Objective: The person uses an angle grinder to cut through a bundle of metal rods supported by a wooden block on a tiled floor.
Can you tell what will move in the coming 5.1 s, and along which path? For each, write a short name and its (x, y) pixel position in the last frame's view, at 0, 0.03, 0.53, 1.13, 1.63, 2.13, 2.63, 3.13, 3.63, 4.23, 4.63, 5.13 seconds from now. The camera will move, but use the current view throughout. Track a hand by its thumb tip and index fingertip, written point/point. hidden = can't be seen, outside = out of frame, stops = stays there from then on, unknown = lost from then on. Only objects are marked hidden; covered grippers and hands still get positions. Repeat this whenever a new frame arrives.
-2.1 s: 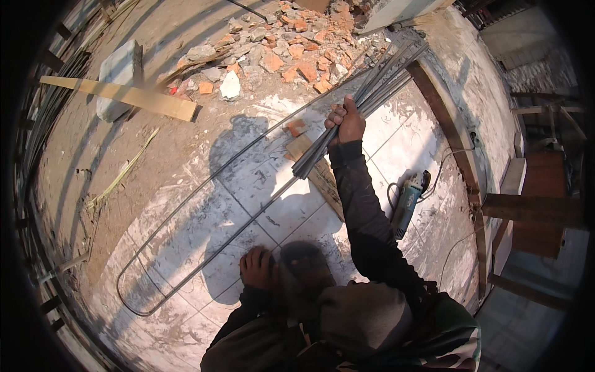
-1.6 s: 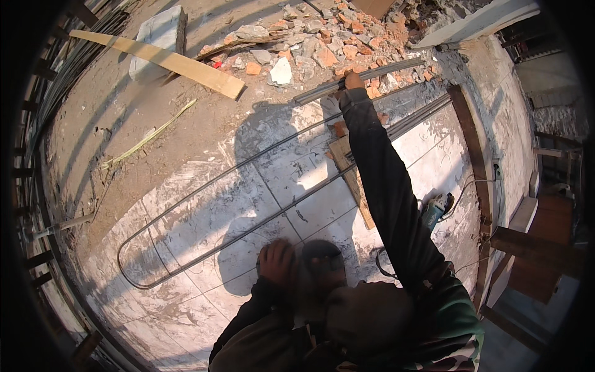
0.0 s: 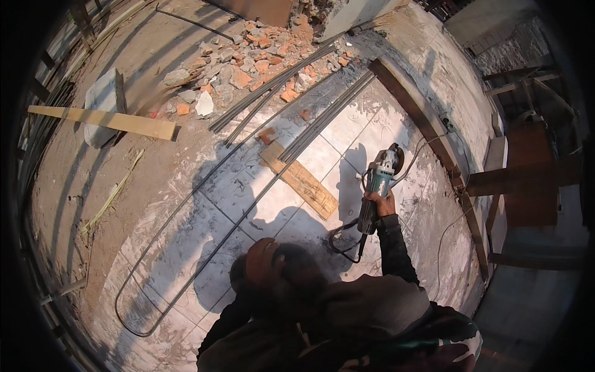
teal angle grinder: (379, 184) (373, 181) (295, 174) (307, 188) (327, 199) (320, 191) (332, 173) (339, 168) (331, 165) (330, 164) (329, 158) (334, 160)
long U-bent steel rod: (223, 241) (223, 241) (223, 241) (223, 241) (223, 241) (223, 241) (223, 241) (211, 257) stops
left hand: (282, 260)/(275, 243) (288, 256)/(281, 238) (314, 227)/(288, 209) (323, 246)/(314, 221) (330, 267)/(330, 237) (333, 254)/(329, 233) (276, 239)/(263, 226) (223, 248)/(212, 238) (222, 247)/(215, 247) stops
right hand: (366, 194)/(371, 184) (361, 193)/(367, 183) (282, 195)/(301, 180) (330, 180)/(301, 184) (350, 190)/(313, 197) (319, 189)/(317, 190) (325, 190)/(325, 155) (335, 183)/(333, 147) (330, 183)/(325, 151) (329, 182)/(323, 151) (326, 178)/(320, 146) (333, 181)/(323, 150)

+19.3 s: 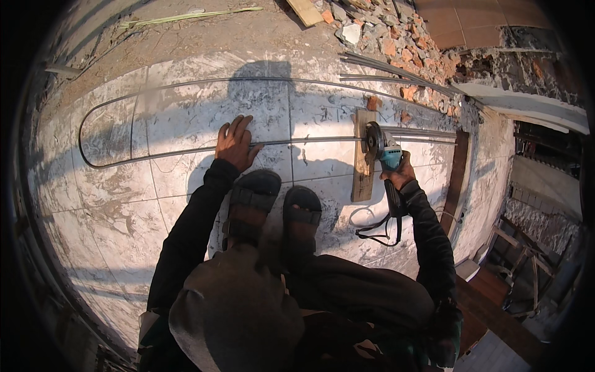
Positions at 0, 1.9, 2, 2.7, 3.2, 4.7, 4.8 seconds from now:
teal angle grinder: (390, 163) (407, 189) (408, 189) (411, 192) (405, 191) (419, 193) (419, 193)
long U-bent steel rod: hidden (245, 141) (248, 141) (252, 120) (260, 127) (253, 151) (253, 150)
right hand: (382, 174)/(396, 156) (384, 184)/(376, 185) (384, 183)/(376, 185) (386, 188)/(379, 188) (384, 182)/(374, 188) (397, 135)/(397, 128) (397, 133)/(397, 125)

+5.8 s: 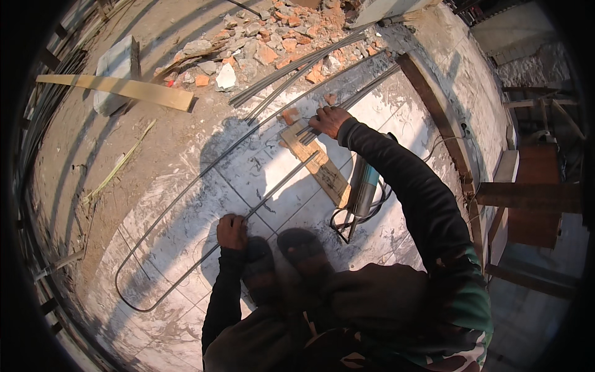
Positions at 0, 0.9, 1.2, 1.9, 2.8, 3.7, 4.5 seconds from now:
long U-bent steel rod: (232, 230) (234, 230) (228, 235) (230, 234) (210, 184) (210, 186) (196, 207)
left hand: (244, 222)/(241, 218) (245, 222)/(243, 218) (242, 230)/(238, 224) (201, 263)/(200, 260) (190, 200)/(182, 191) (185, 210)/(184, 206) (160, 261)/(159, 258)
right hand: (320, 125)/(317, 120) (327, 122)/(323, 118) (313, 133)/(311, 128) (265, 218)/(251, 209) (256, 149)/(255, 144) (246, 159)/(250, 145) (235, 169)/(249, 150)

